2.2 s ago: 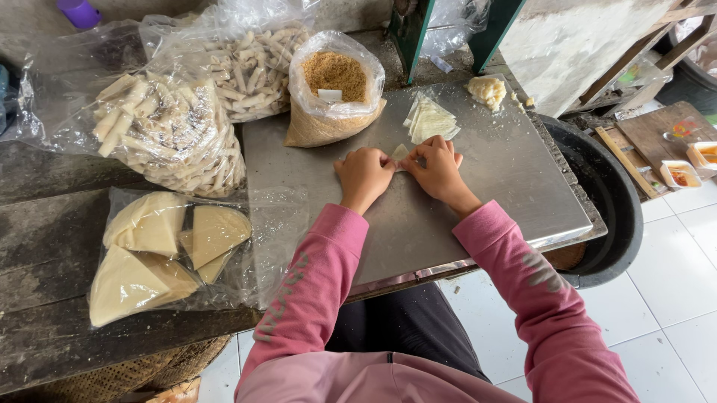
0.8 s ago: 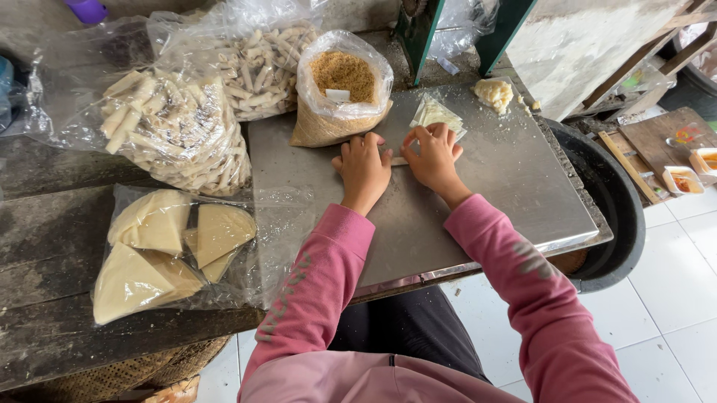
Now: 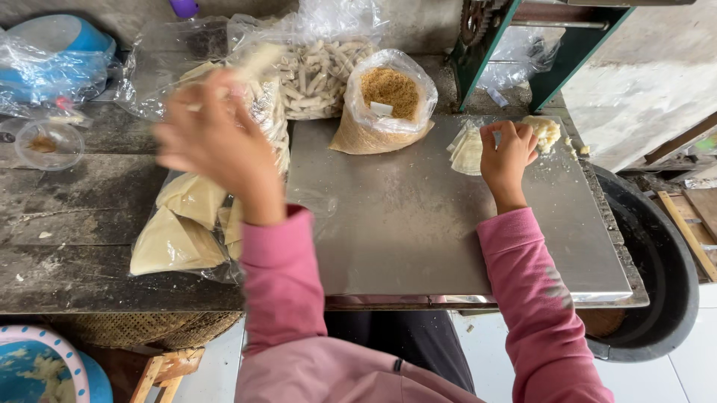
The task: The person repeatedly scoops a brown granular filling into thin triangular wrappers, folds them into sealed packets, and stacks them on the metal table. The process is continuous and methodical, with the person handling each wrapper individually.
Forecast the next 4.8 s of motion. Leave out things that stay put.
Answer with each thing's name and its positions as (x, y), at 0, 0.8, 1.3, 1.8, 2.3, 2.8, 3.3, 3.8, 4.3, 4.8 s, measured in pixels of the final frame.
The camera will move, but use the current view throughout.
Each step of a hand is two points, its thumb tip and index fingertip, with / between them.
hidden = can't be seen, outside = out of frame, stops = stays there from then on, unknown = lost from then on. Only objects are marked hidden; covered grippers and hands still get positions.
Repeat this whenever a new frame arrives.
small white plastic scoop: (381, 109) (381, 109) (381, 109) (381, 109) (381, 109) (387, 86) (400, 108) (404, 89) (441, 169) (431, 181)
thin triangular pastry wrapper: (469, 152) (500, 149) (527, 128) (440, 163) (423, 176) (404, 178) (405, 175) (413, 174) (420, 177) (419, 173)
left hand: (229, 90)/(223, 82) (456, 163)/(460, 160) (457, 157)/(465, 151) (421, 168)/(419, 171) (417, 175)/(411, 176) (420, 180)/(412, 172) (420, 180)/(411, 170) (416, 181)/(412, 174) stops
right hand: (481, 130)/(488, 132) (466, 171)/(472, 157) (520, 126)/(524, 123) (427, 188)/(426, 181) (420, 97)/(420, 88) (388, 83)/(384, 79) (382, 99)/(386, 96) (406, 77)/(409, 72) (444, 159)/(444, 155) (436, 173)/(435, 167)

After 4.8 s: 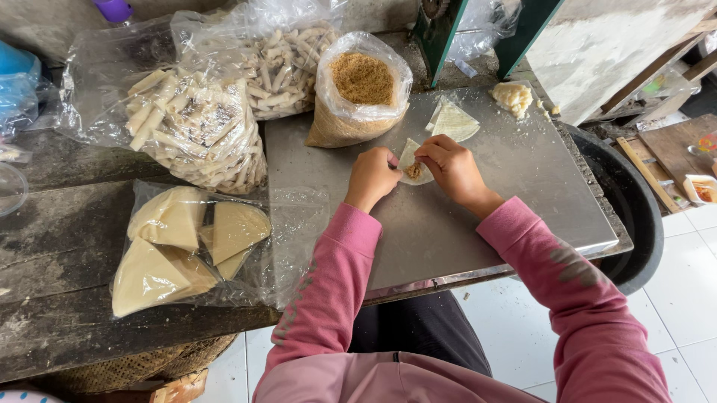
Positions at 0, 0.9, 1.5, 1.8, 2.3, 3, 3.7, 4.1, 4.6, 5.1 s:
small white plastic scoop: (416, 167) (419, 159) (412, 93) (370, 99) stops
left hand: (400, 171)/(395, 167) (401, 170)/(395, 164) (404, 158)/(398, 159) (410, 164)/(406, 160) (417, 163)/(410, 165) (421, 181)/(416, 171) (421, 167)/(412, 170) (414, 168)/(412, 166) (418, 161)/(406, 163) (409, 158)/(404, 160)
right hand: (421, 159)/(419, 153) (422, 154)/(419, 148) (422, 83)/(424, 78) (427, 103)/(429, 94) (437, 168)/(447, 162) (429, 169)/(423, 159) (426, 169)/(422, 164) (421, 163)/(424, 160) (422, 160)/(426, 158) (419, 156)/(421, 154)

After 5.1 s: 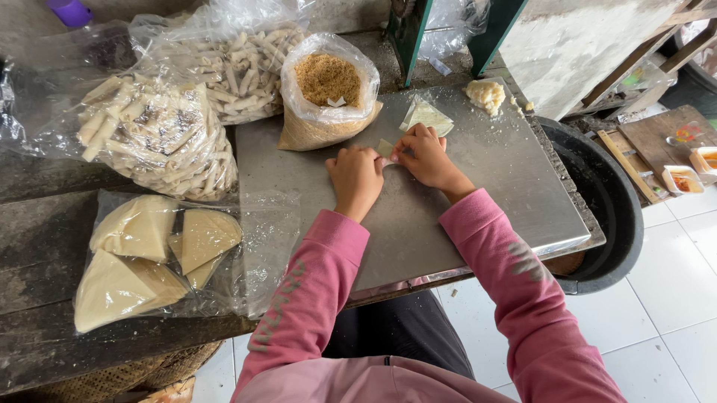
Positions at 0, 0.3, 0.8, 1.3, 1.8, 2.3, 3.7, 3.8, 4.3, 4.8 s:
thin triangular pastry wrapper: (385, 154) (386, 156) (391, 161) (394, 166) (385, 152) (382, 144) hidden hidden hidden hidden
left hand: (383, 161)/(378, 163) (381, 160)/(377, 160) (385, 161)/(379, 160) (388, 162)/(383, 163) (377, 147)/(373, 146) (373, 147)/(369, 146) (411, 142)/(409, 133) (411, 136)/(410, 129) (419, 127)/(405, 124) (425, 109)/(410, 113)
right hand: (393, 159)/(396, 156) (389, 159)/(396, 154) (396, 162)/(400, 158) (397, 161)/(400, 160) (386, 136)/(399, 130) (393, 153)/(391, 139) (424, 140)/(427, 123) (421, 146)/(423, 126) (430, 119)/(434, 114) (435, 113)/(438, 106)

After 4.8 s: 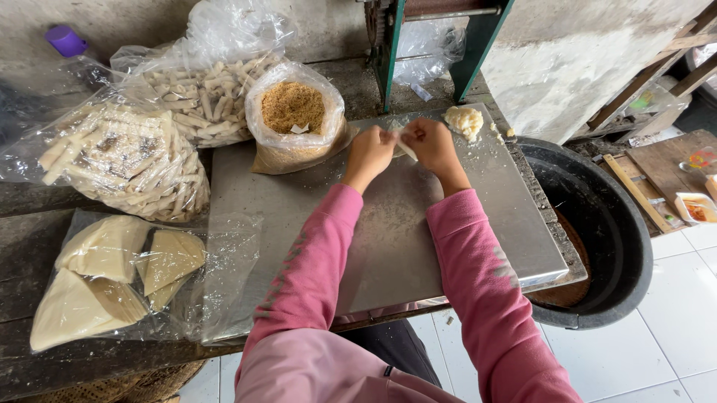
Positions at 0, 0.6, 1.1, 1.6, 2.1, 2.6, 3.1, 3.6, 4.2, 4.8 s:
small white plastic scoop: (299, 129) (299, 129) (299, 129) (299, 129) (299, 129) (297, 122) (295, 116) (293, 110) (299, 97) (298, 116)
thin triangular pastry wrapper: (397, 141) (410, 136) (415, 119) (344, 188) (332, 197) stops
thin triangular pastry wrapper: (406, 147) (444, 117) (445, 118) (384, 165) (383, 194) stops
left hand: (393, 132)/(381, 136) (396, 124)/(391, 117) (412, 95)/(410, 88) (326, 188)/(324, 186) (319, 205)/(313, 195) stops
right hand: (401, 137)/(405, 130) (453, 99)/(453, 103) (453, 99)/(453, 100) (388, 186)/(388, 177) (314, 125)/(317, 119) (282, 133)/(284, 125) (295, 130)/(307, 123) (297, 111)/(302, 107) (297, 80)/(297, 75) (294, 108)/(295, 101)

